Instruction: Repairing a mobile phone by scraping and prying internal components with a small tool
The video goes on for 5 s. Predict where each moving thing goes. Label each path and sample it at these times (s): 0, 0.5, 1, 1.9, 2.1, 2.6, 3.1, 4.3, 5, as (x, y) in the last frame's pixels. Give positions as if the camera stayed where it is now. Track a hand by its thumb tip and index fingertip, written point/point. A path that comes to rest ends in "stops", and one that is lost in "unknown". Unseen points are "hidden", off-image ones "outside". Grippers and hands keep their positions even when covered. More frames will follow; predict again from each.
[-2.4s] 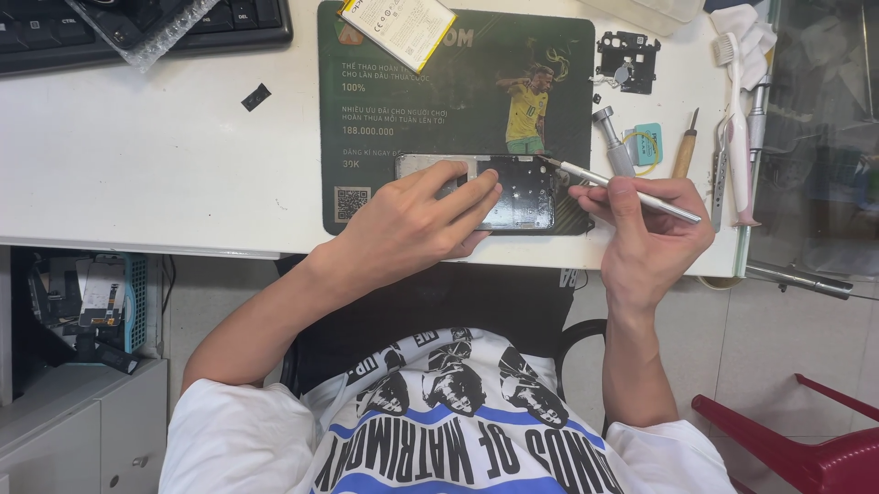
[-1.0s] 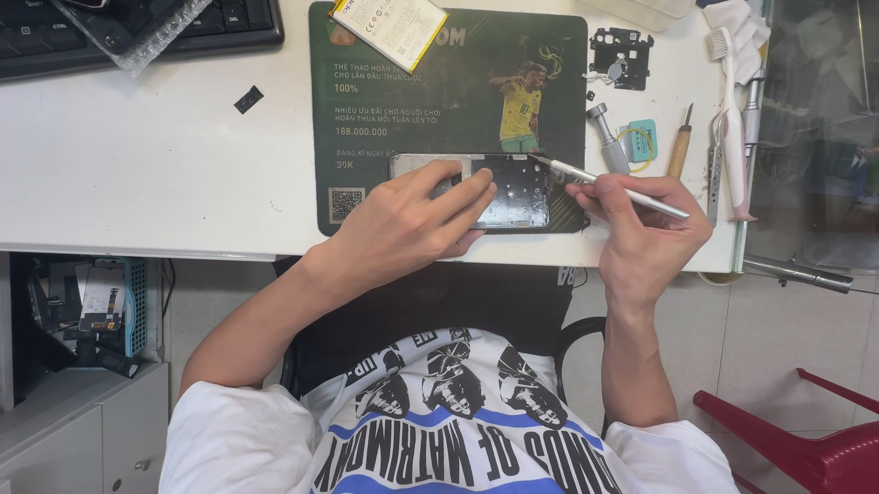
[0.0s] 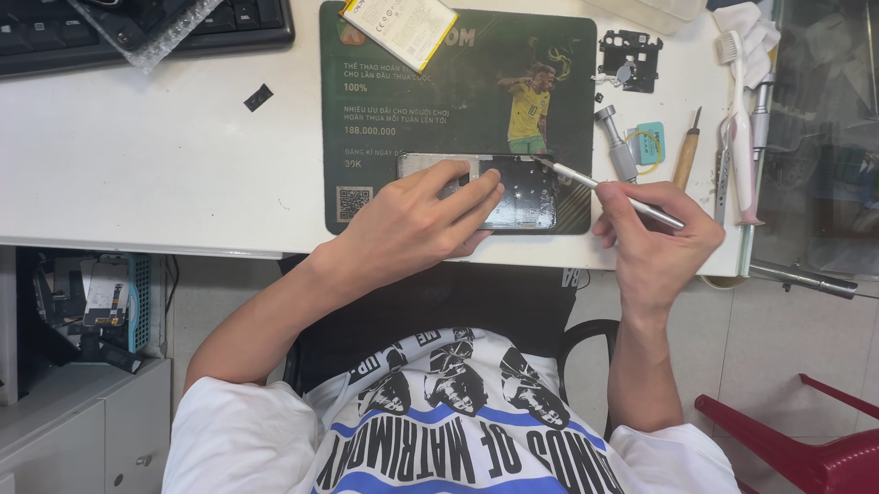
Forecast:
silver precision knife: (610, 192) (607, 188) (601, 182) (578, 181) (565, 180) (568, 178) (575, 177) (556, 180) (548, 176)
right hand: (604, 178)/(610, 190) (596, 180)/(602, 178) (583, 182)/(586, 174) (573, 179)/(576, 174) (555, 177)/(559, 173) (557, 176)/(563, 174) (565, 172)/(572, 174) (543, 177)/(549, 170) (541, 171)/(541, 171)

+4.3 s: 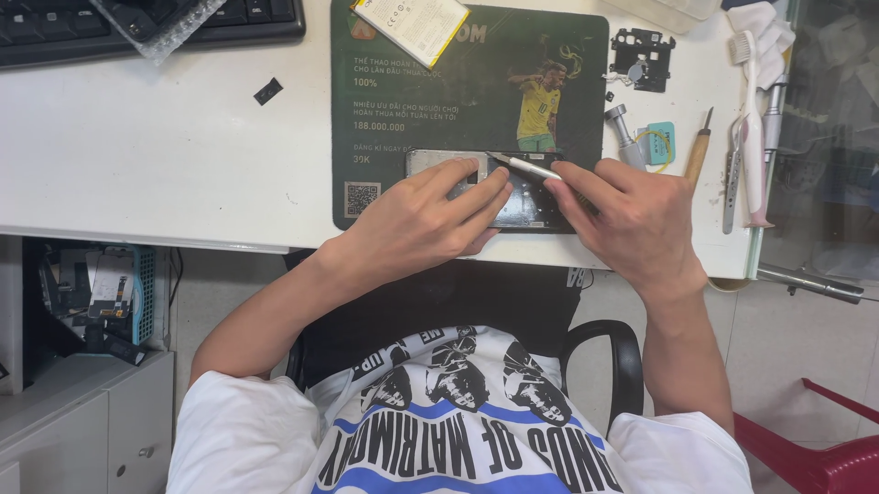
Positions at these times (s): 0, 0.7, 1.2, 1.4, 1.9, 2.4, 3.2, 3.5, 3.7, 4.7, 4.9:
silver precision knife: (564, 180) (557, 175) (575, 177) (564, 177) (575, 176) (576, 174) (571, 176) (540, 173) (522, 172) (499, 173) (508, 172)
left hand: (496, 217)/(505, 186) (496, 225)/(501, 192) (495, 224)/(502, 193) (496, 224)/(502, 193) (495, 219)/(503, 188) (497, 218)/(503, 187) (485, 205)/(503, 187) (482, 225)/(506, 190) (480, 229)/(502, 193) (483, 229)/(486, 210) (487, 231)/(493, 202)
right hand: (552, 176)/(558, 170) (550, 171)/(550, 170) (570, 173)/(569, 176) (557, 170)/(556, 171) (566, 171)/(570, 169) (564, 169)/(566, 168) (560, 173)/(561, 166) (523, 170)/(529, 165) (506, 172)/(511, 160) (487, 172)/(493, 162) (498, 171)/(500, 161)

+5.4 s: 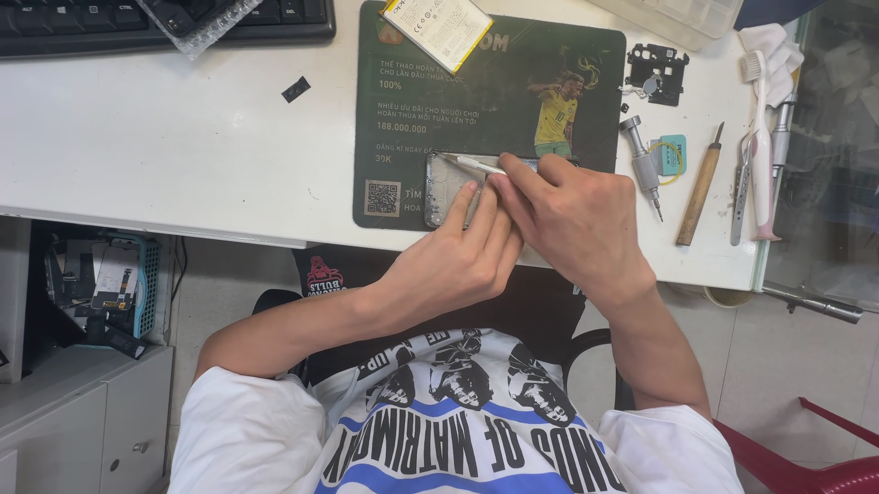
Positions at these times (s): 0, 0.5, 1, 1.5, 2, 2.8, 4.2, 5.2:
disassembled phone frame: (504, 192) (503, 192) (503, 190) (505, 191) (504, 192) (511, 243) (496, 247) (496, 248)
silver precision knife: (511, 176) (527, 176) (522, 166) (511, 140) (513, 141) (648, 193) (556, 225) (553, 225)
left hand: (495, 229)/(501, 213) (499, 233)/(510, 207) (500, 232)/(516, 201) (501, 234)/(521, 202) (500, 234)/(521, 202) (492, 254)/(474, 256) (485, 260)/(520, 231) (487, 262)/(520, 231)
right hand: (499, 170)/(511, 173) (514, 174)/(520, 167) (511, 164)/(515, 156) (502, 144)/(503, 133) (505, 143)/(503, 131) (638, 270)/(633, 175) (541, 212)/(545, 212) (540, 213)/(542, 213)

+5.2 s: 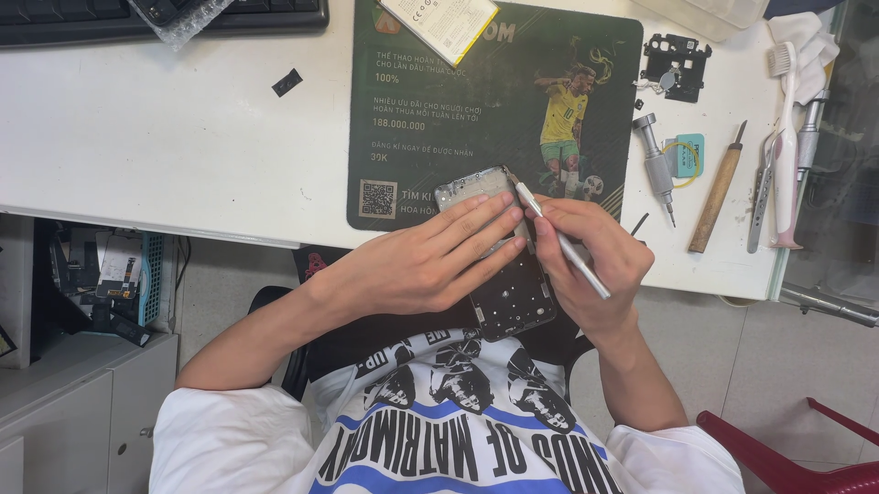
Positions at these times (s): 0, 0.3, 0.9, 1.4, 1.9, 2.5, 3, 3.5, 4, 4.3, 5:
silver precision knife: (556, 232) (556, 234) (554, 234) (554, 231) (559, 231) (562, 226) (573, 221) (555, 230) (557, 233) (554, 233) (561, 229)
left hand: (485, 268)/(521, 236) (485, 267)/(521, 237) (485, 266)/(521, 235) (484, 267)/(520, 237) (481, 264)/(521, 238) (480, 263)/(519, 238) (465, 253)/(516, 240) (473, 257)/(517, 238) (466, 253)/(516, 239) stops

